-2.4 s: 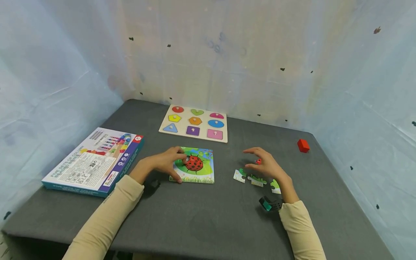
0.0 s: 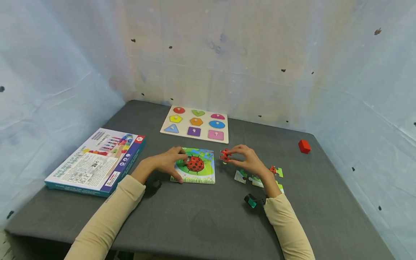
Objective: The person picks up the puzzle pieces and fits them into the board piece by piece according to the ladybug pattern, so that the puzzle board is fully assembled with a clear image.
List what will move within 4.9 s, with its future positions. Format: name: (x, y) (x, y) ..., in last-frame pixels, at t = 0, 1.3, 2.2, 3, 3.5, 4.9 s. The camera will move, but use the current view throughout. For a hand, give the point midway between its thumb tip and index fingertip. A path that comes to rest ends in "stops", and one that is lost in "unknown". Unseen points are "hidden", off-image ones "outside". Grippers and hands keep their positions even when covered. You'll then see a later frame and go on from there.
red ladybug-body jigsaw piece: (225, 156) (193, 163) (194, 164) (194, 164) stops
right hand: (226, 160) (194, 166) (192, 169) (194, 171) (232, 158) (277, 171)

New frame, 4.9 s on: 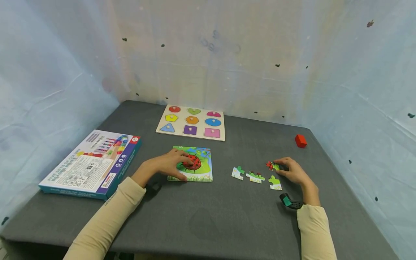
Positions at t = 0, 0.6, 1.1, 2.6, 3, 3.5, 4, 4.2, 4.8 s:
red and green jigsaw piece: (273, 166) (265, 157) (234, 154) (203, 163) stops
right hand: (274, 167) (265, 159) (235, 157) (201, 165) (201, 165) (201, 164) (199, 165) (198, 167) (198, 168)

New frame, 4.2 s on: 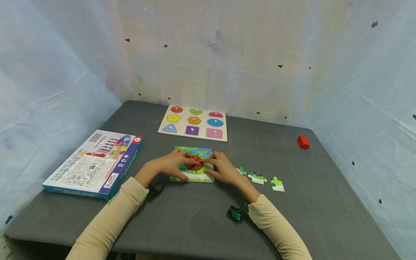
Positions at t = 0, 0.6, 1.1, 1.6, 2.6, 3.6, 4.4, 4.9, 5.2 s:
white and dark green corner jigsaw piece: (242, 170) (242, 170) (242, 170) (242, 170) hidden (240, 173) (209, 166) (192, 166) (185, 168)
left hand: (191, 173) (191, 173) (188, 172) (185, 172) (180, 171) (180, 170) (180, 170) stops
right hand: (200, 167) (200, 169) (200, 173) (200, 173) (220, 167) (239, 174) (209, 167) (189, 168) (182, 169)

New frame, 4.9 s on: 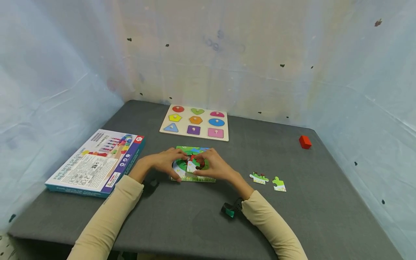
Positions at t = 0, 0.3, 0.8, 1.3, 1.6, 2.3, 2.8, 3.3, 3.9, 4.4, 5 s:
white and dark green corner jigsaw piece: (193, 166) (186, 168) (182, 170) (179, 173) stops
right hand: (191, 167) (183, 169) (180, 173) (179, 172) (179, 172) (179, 172) (179, 172) (181, 172) (213, 166) (248, 162) (258, 171)

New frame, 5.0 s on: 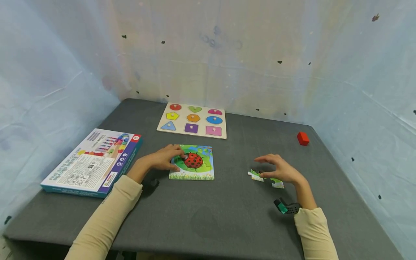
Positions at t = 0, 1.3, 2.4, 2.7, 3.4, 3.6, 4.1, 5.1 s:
wide green and white edge jigsaw piece: (257, 176) (235, 168) (192, 170) (192, 170) stops
right hand: (256, 169) (232, 169) (190, 172) (188, 172) (188, 172) (188, 172) (188, 172) (191, 170)

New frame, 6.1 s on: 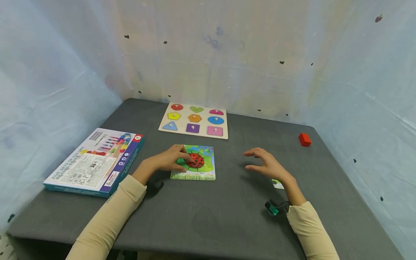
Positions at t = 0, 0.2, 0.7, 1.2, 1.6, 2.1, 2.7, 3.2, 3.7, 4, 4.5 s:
lime green and white corner jigsaw piece: (278, 184) (278, 184) (278, 184) (278, 181) (277, 181) (266, 176) (236, 171) (211, 168) (208, 171) stops
right hand: (243, 163) (257, 165) (273, 174) (276, 182) (275, 181) (264, 177) (233, 172) (209, 170) (203, 171) stops

